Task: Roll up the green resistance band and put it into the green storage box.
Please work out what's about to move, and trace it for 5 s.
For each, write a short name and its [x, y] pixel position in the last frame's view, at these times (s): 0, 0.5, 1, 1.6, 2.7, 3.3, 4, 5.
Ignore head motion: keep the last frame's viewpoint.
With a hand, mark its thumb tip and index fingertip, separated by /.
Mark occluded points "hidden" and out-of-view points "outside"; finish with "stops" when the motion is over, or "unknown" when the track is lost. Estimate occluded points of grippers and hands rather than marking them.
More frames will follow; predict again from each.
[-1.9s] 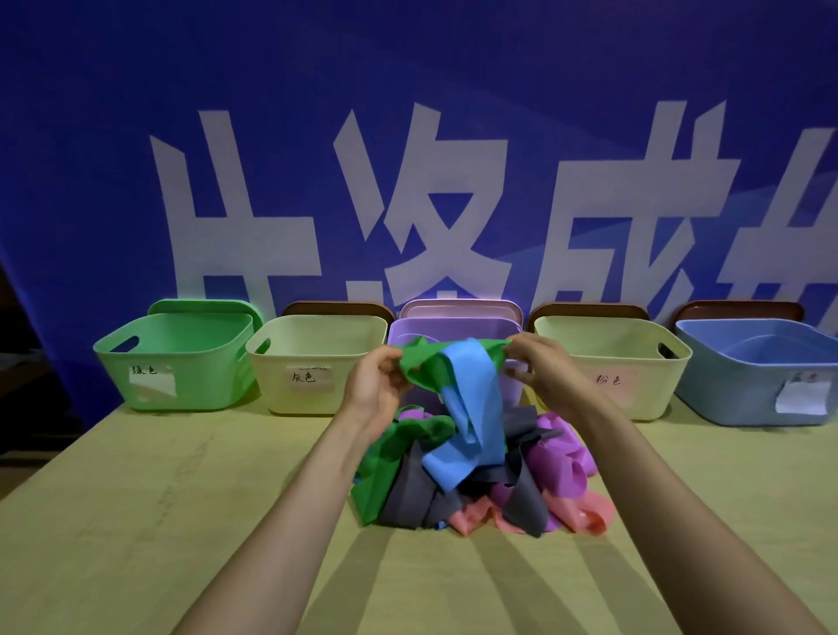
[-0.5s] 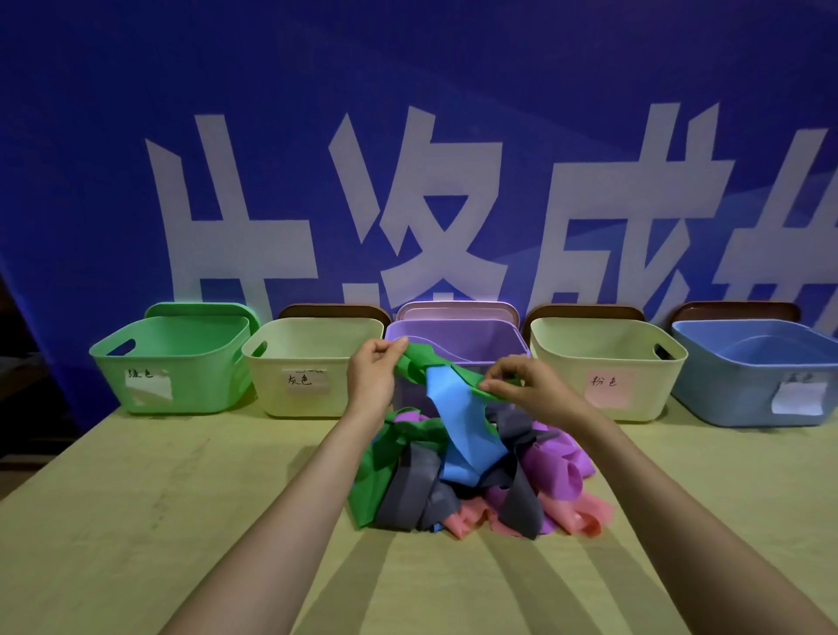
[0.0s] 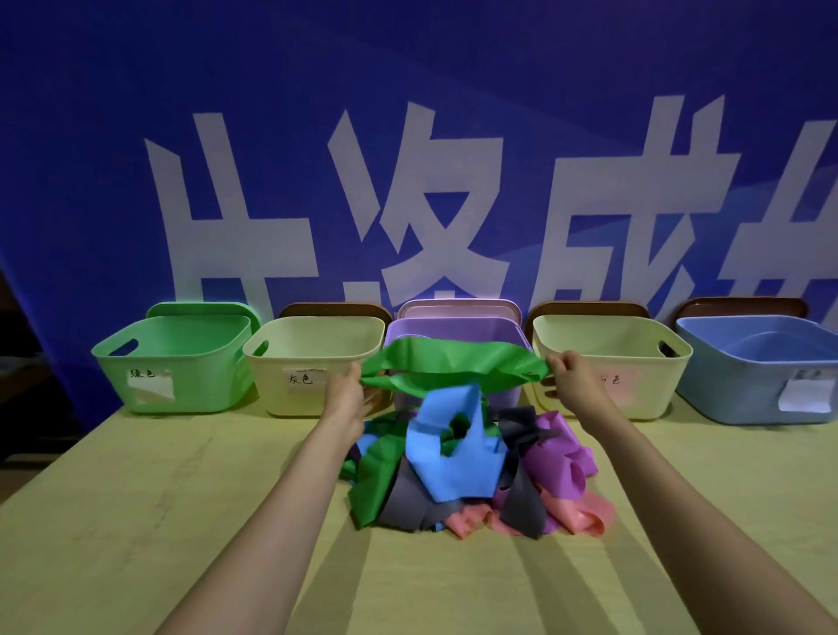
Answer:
green resistance band: [453, 361] [452, 369] [484, 391] [501, 382] [501, 401] [495, 414] [503, 419] [482, 618]
left hand: [357, 362]/[367, 367] [439, 311]/[434, 307] [449, 337]/[444, 307] [483, 293]/[477, 274] [513, 472]/[509, 454] [476, 478]/[463, 471] [500, 362]/[503, 354] [476, 552]/[457, 532]
right hand: [549, 356]/[544, 370] [459, 362]/[466, 324] [518, 286]/[509, 279] [512, 274]/[503, 278] [522, 283]/[519, 288] [536, 293]/[528, 300] [515, 287]/[511, 284] [478, 483]/[476, 468]

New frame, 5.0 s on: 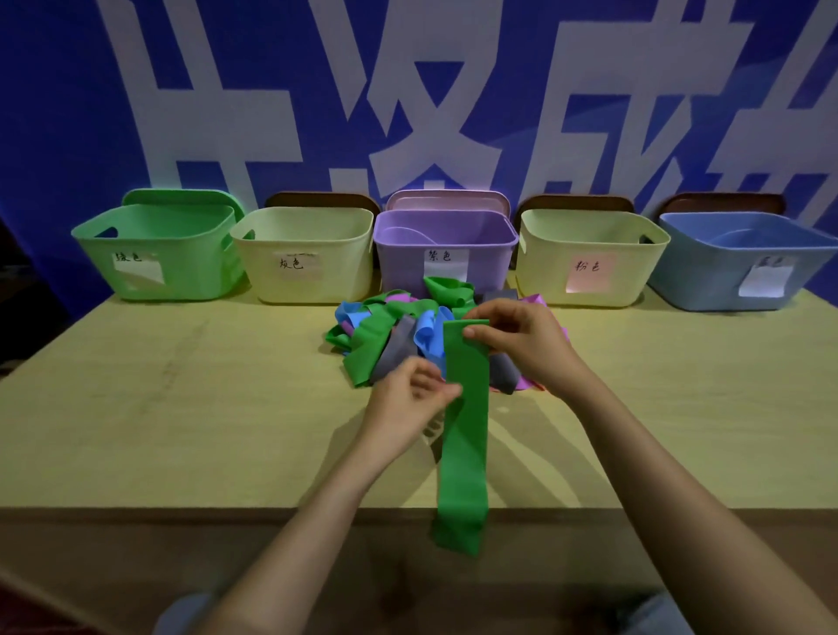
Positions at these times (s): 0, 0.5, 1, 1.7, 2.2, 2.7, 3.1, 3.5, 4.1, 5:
green resistance band: [463, 435] [463, 406] [461, 388] [465, 378] [470, 370] [469, 368] [469, 364] [469, 363] [465, 365] [475, 362]
left hand: [460, 388]/[444, 375] [462, 307]/[463, 302] [464, 282]/[469, 287] [475, 296]/[474, 284] [477, 287]/[481, 288] [465, 293]/[469, 281] [487, 292]/[480, 284] [481, 288]/[473, 283] [467, 291]/[465, 289] [472, 290]/[468, 286]
right hand: [464, 333]/[462, 321] [480, 309]/[468, 300] [471, 295]/[461, 280] [483, 298]/[478, 286] [483, 297]/[483, 277] [481, 292]/[475, 279] [490, 295]/[488, 281] [480, 308]/[481, 269] [488, 294]/[481, 285] [476, 303]/[476, 284]

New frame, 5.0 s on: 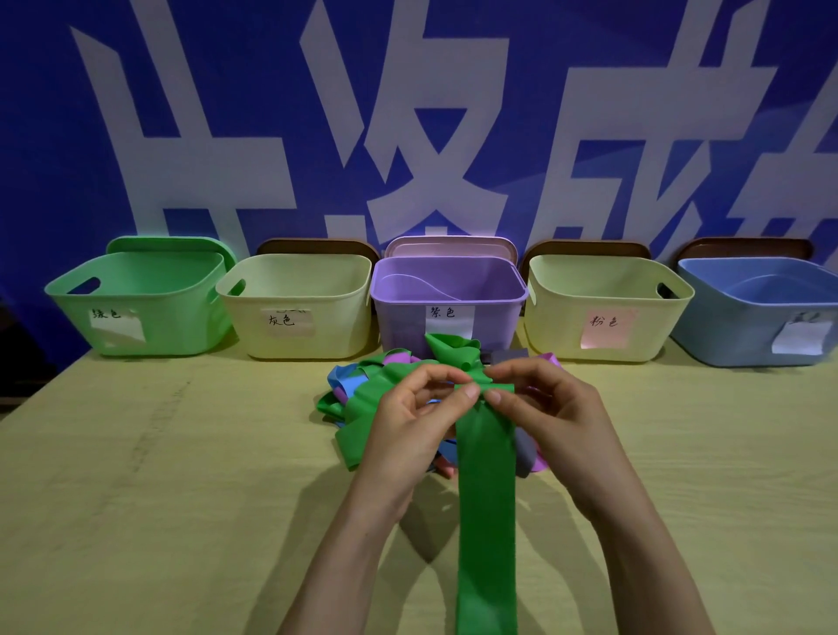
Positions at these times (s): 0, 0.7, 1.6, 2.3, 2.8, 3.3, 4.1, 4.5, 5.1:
green resistance band: [487, 479] [475, 461] [490, 443] [490, 443] [486, 432] stops
left hand: [482, 392]/[476, 381] [480, 397]/[471, 376] [486, 390]/[470, 362] [503, 413]/[490, 386] [490, 396]/[479, 376] [496, 408]/[475, 371] [478, 399]/[479, 375] [478, 408]/[473, 373] [471, 403]/[475, 380]
right hand: [486, 399]/[485, 376] [487, 403]/[486, 378] [501, 412]/[505, 355] [515, 405]/[508, 383] [498, 420]/[505, 365] [511, 389]/[503, 384] [499, 400]/[491, 382] [504, 398]/[499, 373] [501, 391]/[492, 374]

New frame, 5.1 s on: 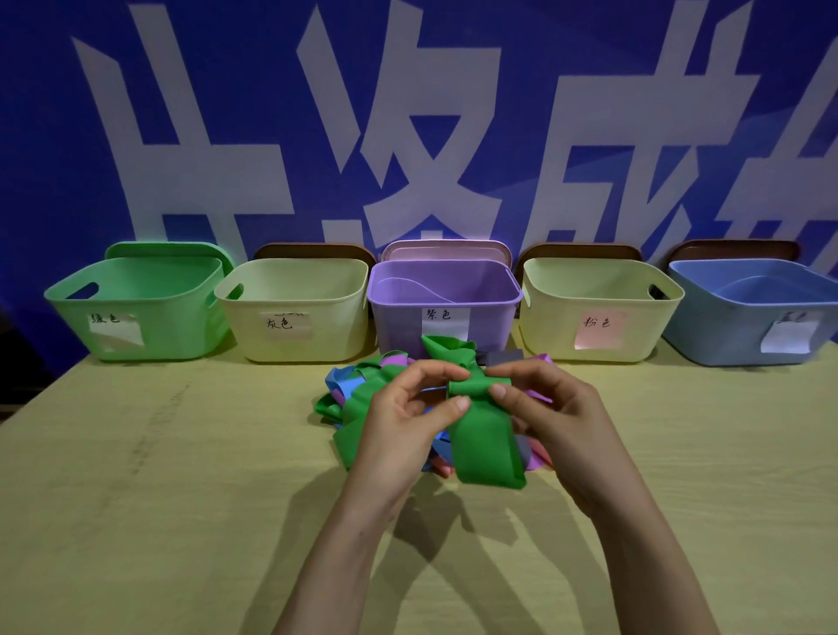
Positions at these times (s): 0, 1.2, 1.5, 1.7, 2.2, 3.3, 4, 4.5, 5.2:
green resistance band: [482, 426] [478, 418] [487, 414] [487, 408] [484, 410] [484, 394] [475, 380] [428, 399] [254, 195]
left hand: [466, 402]/[469, 378] [461, 383]/[452, 374] [491, 395]/[471, 372] [482, 414]/[466, 391] [492, 424]/[468, 395] [497, 413]/[473, 380] [467, 390]/[460, 374] [421, 417]/[416, 403] [244, 204]/[241, 193]
right hand: [494, 389]/[486, 372] [484, 416]/[484, 379] [498, 382]/[485, 376] [504, 373]/[488, 369] [494, 399]/[490, 371] [490, 403]/[494, 376] [486, 379]/[484, 361] [430, 418]/[441, 393] [249, 194]/[259, 181]

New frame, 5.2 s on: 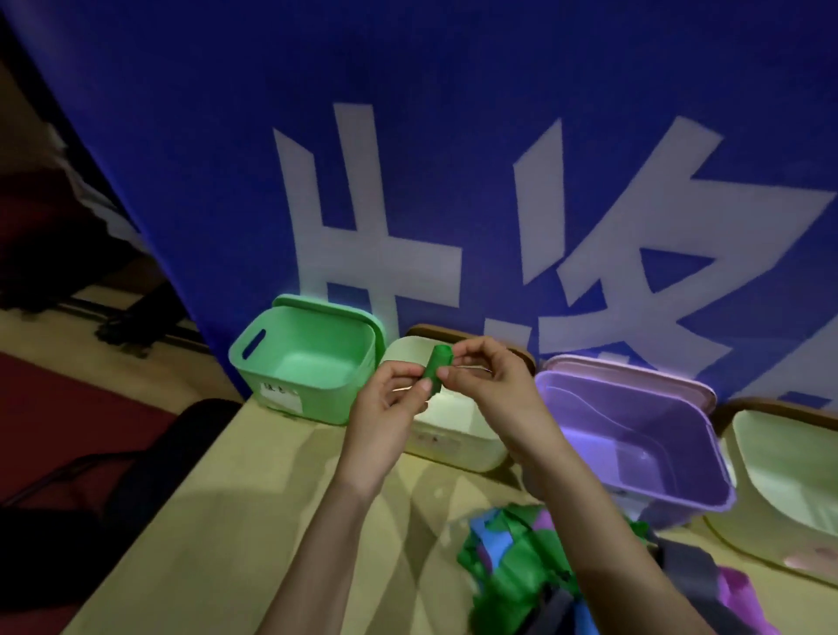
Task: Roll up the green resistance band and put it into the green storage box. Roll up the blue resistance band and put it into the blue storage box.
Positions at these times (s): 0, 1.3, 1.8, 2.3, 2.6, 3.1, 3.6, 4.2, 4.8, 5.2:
green resistance band: [437, 367] hidden [288, 358] [285, 358] [283, 358] [283, 358] hidden hidden hidden hidden
blue resistance band: [585, 619] [585, 619] [585, 619] [585, 619] [585, 619] [585, 619] [593, 624] [681, 573] [724, 516] [723, 479]

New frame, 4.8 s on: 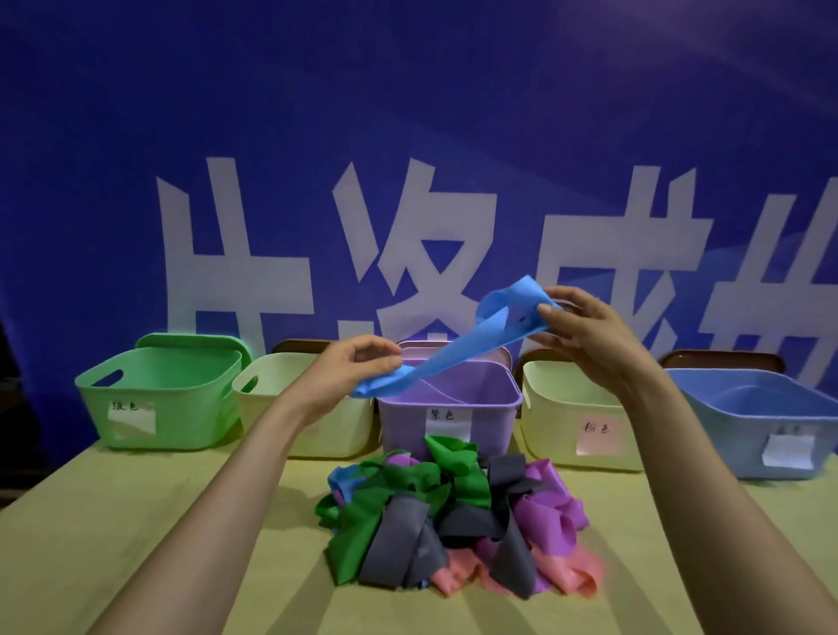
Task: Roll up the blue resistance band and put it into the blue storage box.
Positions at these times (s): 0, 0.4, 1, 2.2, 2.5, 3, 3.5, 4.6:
blue resistance band: [471, 338] [469, 318] [483, 345] [476, 415] [459, 436] [481, 403] [497, 396] [471, 607]
left hand: [402, 363]/[405, 355] [367, 325]/[366, 314] [390, 355]/[388, 341] [396, 342]/[404, 343] [438, 360]/[443, 332] [484, 328]/[471, 319] [483, 474]/[481, 454] [457, 541]/[442, 539]
right hand: [539, 307]/[533, 295] [572, 282]/[557, 287] [578, 293]/[562, 305] [533, 370]/[531, 380] [496, 382]/[497, 359] [497, 295]/[494, 301] [528, 278]/[525, 277] [468, 458]/[468, 458]

